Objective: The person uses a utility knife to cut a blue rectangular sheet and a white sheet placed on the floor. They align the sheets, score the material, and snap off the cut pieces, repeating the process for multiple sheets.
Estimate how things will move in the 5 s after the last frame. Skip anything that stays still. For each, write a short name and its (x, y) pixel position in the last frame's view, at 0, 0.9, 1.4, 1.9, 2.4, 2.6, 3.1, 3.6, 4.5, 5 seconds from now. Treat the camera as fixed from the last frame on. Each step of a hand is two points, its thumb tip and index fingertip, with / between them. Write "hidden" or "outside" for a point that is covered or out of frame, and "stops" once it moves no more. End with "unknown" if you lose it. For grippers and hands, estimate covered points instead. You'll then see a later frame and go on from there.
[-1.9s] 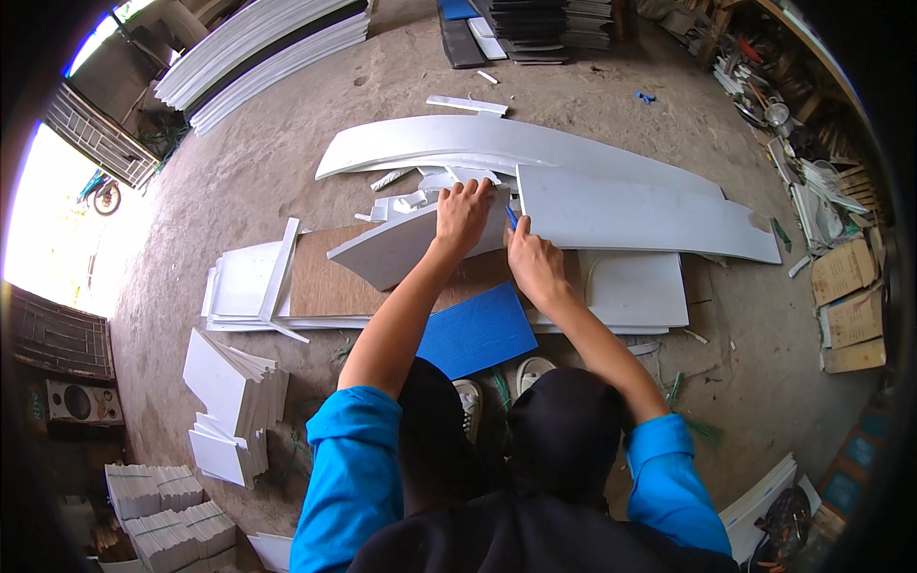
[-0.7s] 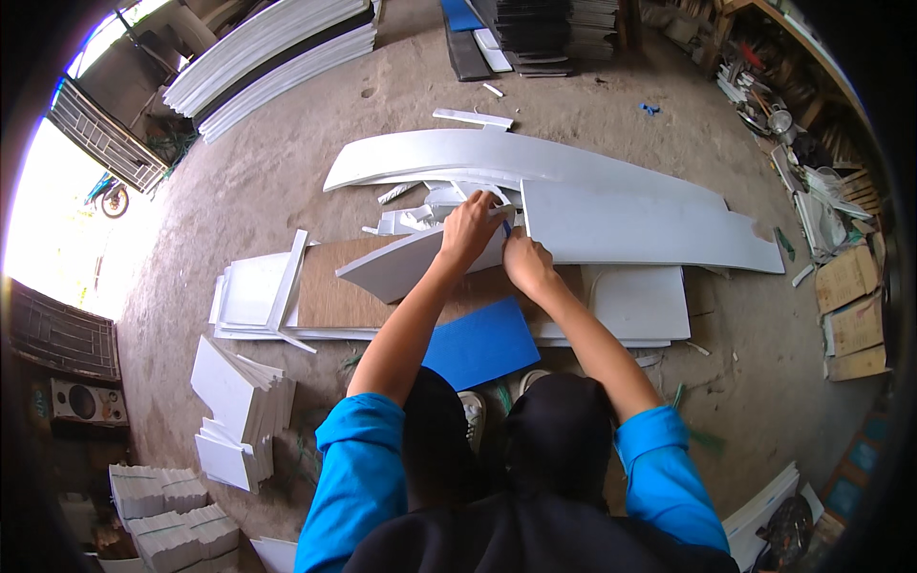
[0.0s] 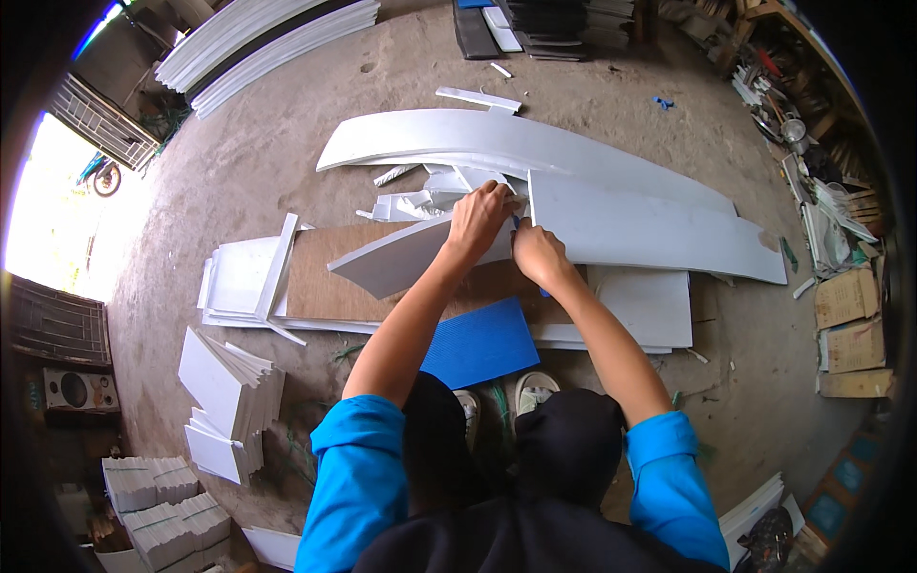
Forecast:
white rectangular foam sheet: (415, 254) (427, 250) (453, 226) (459, 245) (455, 264) (456, 269) (441, 255) (441, 255) (458, 252) (463, 243)
blue rectangular sheet: (479, 344) (479, 344) (479, 344) (479, 344) (467, 353) (428, 355) (328, 291) (426, 253) (453, 281) (455, 274)
blue utility knife: (519, 229) (528, 259) (579, 252) (558, 287) (545, 284) (558, 277) (574, 277) (538, 265) (520, 258) (524, 262)
left hand: (524, 206)/(512, 198) (500, 199)/(488, 185) (371, 188)/(374, 193) (438, 271)/(419, 261) (459, 339)/(446, 314) (426, 339)/(422, 315) (328, 280)/(331, 270) (396, 248)/(389, 225) (438, 306)/(415, 287) (439, 298)/(417, 271)
right hand: (525, 244)/(529, 242) (530, 263)/(542, 261) (570, 245)/(569, 258) (553, 281)/(553, 286) (541, 280)/(547, 279) (553, 270)/(559, 266) (561, 271)/(566, 275) (525, 258)/(531, 262) (512, 261)/(516, 259) (515, 262)/(517, 261)

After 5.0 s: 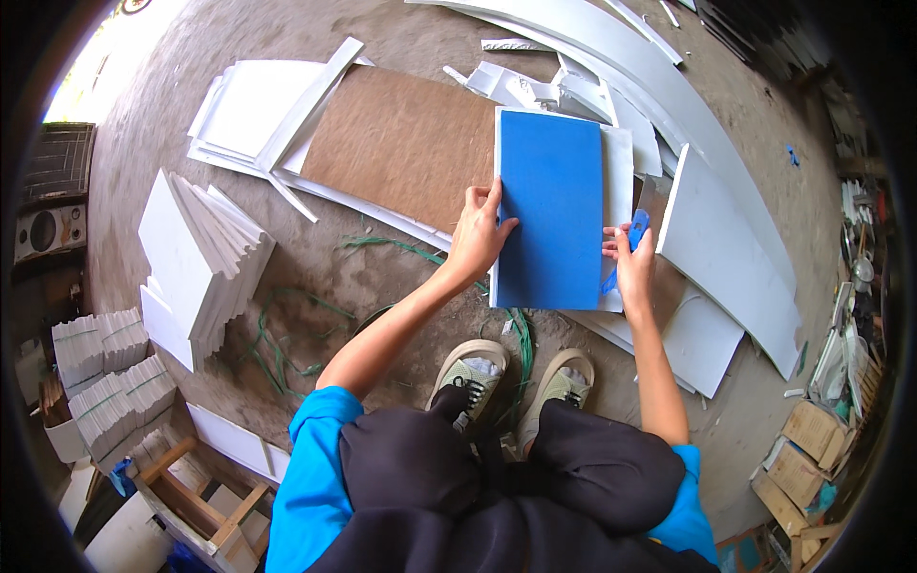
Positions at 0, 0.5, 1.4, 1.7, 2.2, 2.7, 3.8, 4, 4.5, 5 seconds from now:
left hand: (513, 226)/(497, 179) (508, 233)/(493, 184) (505, 320)/(490, 258) (498, 309)/(494, 260) (494, 308)/(495, 262) (498, 310)/(490, 258) (534, 222)/(512, 175) (529, 181)/(485, 140) (538, 188)/(502, 139) (538, 185)/(506, 135)
right hand: (620, 229)/(621, 228) (614, 231)/(614, 231) (583, 256)/(603, 226) (581, 256)/(604, 223) (579, 258)/(603, 220) (577, 258)/(606, 218) (575, 259)/(598, 219) (581, 266)/(603, 219) (587, 270)/(608, 222) (588, 271)/(608, 221)

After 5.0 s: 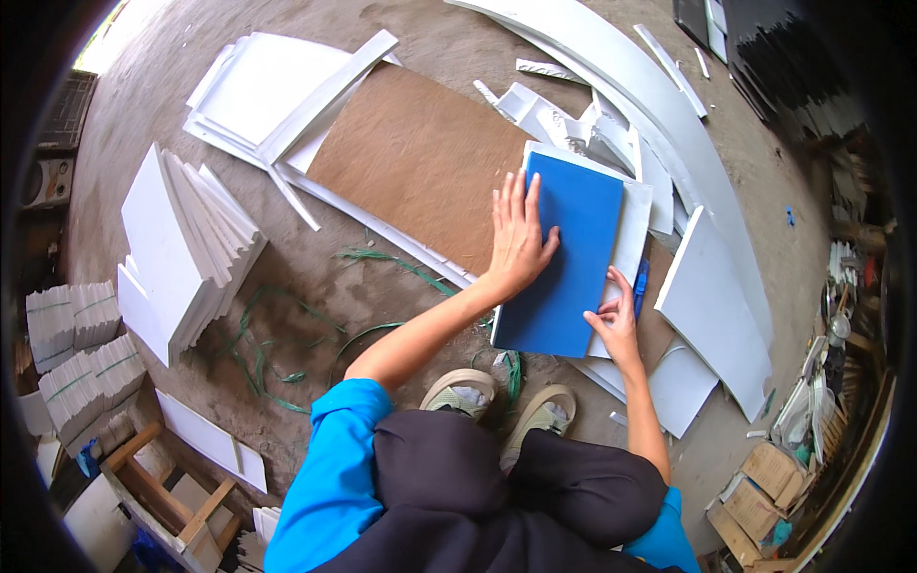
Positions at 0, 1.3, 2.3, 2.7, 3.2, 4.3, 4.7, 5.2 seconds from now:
blue utility knife: (639, 285) (639, 285) (629, 276) (641, 285) (629, 238) (596, 258) (619, 268) (606, 211)
left hand: (554, 226)/(534, 172) (517, 292)/(497, 253) (587, 204)/(596, 179) stops
right hand: (587, 315)/(613, 269) (578, 302)/(604, 253) (627, 299)/(641, 282) (648, 280)/(627, 297) (628, 243)/(625, 245) (597, 257)/(597, 258) (619, 276)/(620, 274) (604, 199)/(609, 200)

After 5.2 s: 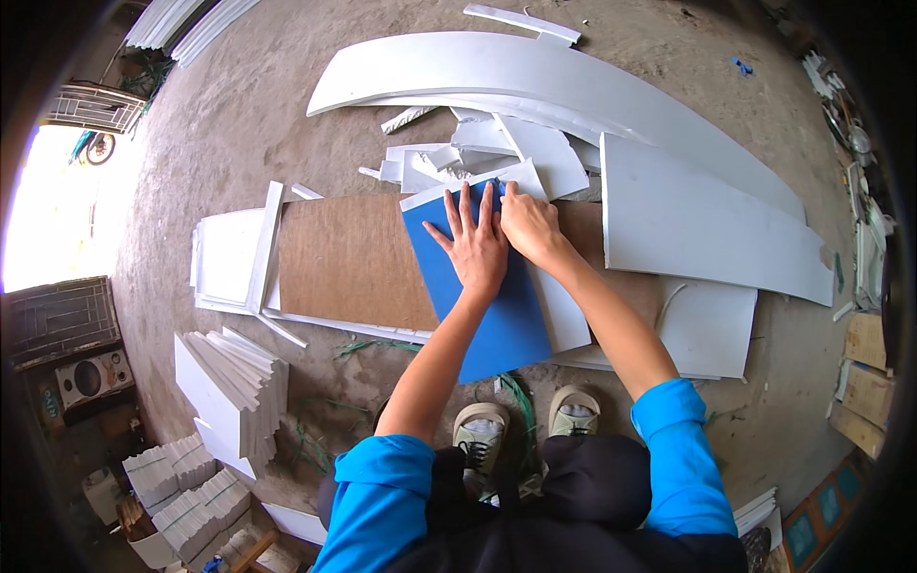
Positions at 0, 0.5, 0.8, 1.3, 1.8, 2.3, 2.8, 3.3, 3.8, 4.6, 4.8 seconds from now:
blue utility knife: (516, 208) (523, 214) (545, 284) (548, 289) (547, 296) (556, 296) (567, 295) (551, 302) (564, 354) (518, 212) (515, 207)
left hand: (496, 217)/(489, 187) (499, 216)/(492, 185) (492, 216)/(486, 195) (507, 289)/(480, 210) (521, 310)/(487, 219) (452, 324)/(421, 294) (483, 361)/(448, 333) (523, 349)/(507, 272) (522, 345)/(500, 264) (521, 354)/(496, 269) (521, 354)/(497, 269)
right hand: (502, 200)/(513, 196) (506, 194)/(513, 192) (532, 271)/(539, 267) (538, 284)/(539, 289) (532, 286)/(540, 275) (544, 276)/(550, 269) (548, 273)/(561, 270) (533, 279)/(544, 280) (554, 351)/(562, 347) (505, 194)/(510, 194) (503, 196)/(508, 202)

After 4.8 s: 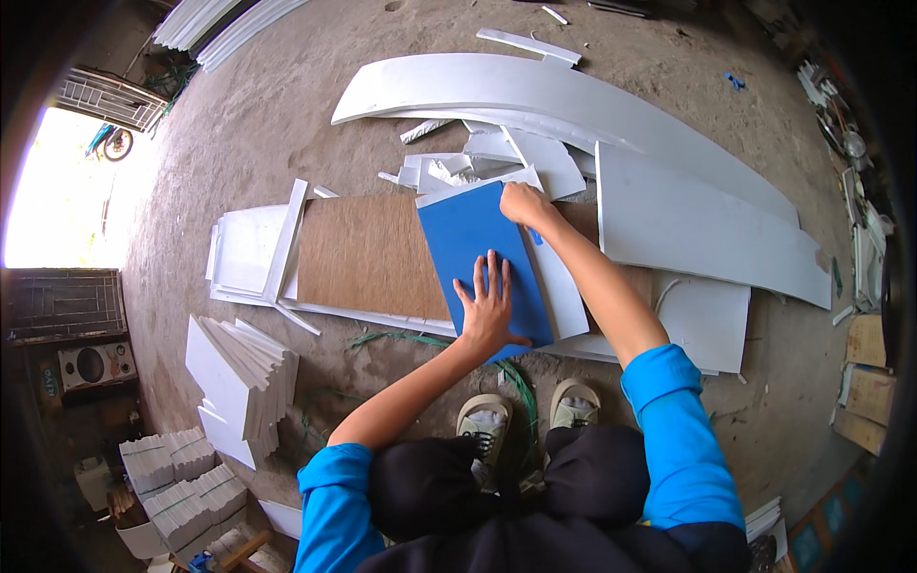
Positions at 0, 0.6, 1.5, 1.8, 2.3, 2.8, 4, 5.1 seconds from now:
blue utility knife: (521, 211) (563, 330) (556, 309) (568, 340) (578, 350) (520, 199) (562, 308) (576, 268)
left hand: (525, 345)/(504, 263) (528, 334)/(509, 259) (522, 320)/(526, 270) unknown
right hand: (510, 200)/(515, 206) (552, 312)/(560, 316) (548, 293)/(549, 297) (552, 317)/(560, 317) (564, 326)/(569, 324) (503, 177)/(513, 178) (553, 295)/(556, 304) (562, 254)/(569, 256)

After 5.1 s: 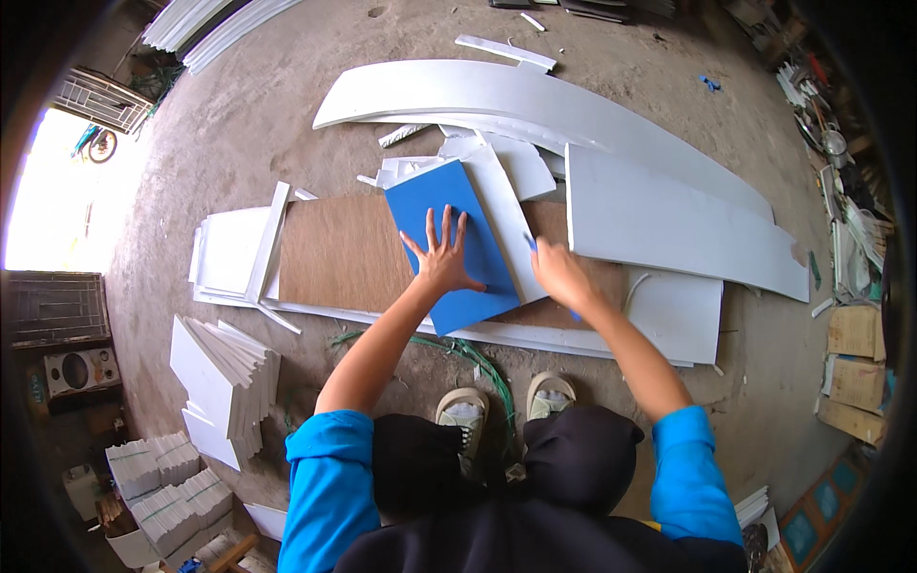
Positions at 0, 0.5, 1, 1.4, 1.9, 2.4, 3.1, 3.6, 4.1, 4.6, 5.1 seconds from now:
white rectangular foam sheet: (509, 223) (509, 223) (509, 223) (509, 223) (509, 223) (509, 223) (509, 223) (464, 247) (461, 245) (471, 239) (436, 289)
blue rectangular sheet: (453, 246) (453, 246) (453, 246) (453, 246) (453, 246) (451, 247) (432, 245) (363, 271) (350, 273) stops
blue utility knife: (545, 264) (480, 195) (485, 201) (531, 306) (546, 330) (557, 269) (571, 297) stops
left hand: (477, 292)/(462, 213) (479, 301)/(460, 222) (484, 298)/(462, 217) (483, 295)/(460, 215) (479, 285)/(454, 214) (435, 270)/(397, 263) (406, 246)/(385, 244) (344, 272)/(317, 266) (454, 275)/(432, 249) (429, 217)/(403, 189) (409, 146)/(325, 108)
right hand: (531, 251)/(539, 253) (465, 178)/(476, 182) (475, 197)/(476, 204) (521, 291)/(523, 290) (538, 321)/(547, 320) (561, 265)/(578, 256) (487, 252)/(491, 234) (507, 238)/(511, 222) (519, 199)/(533, 198) (526, 179)/(531, 170) (604, 182)/(592, 157)

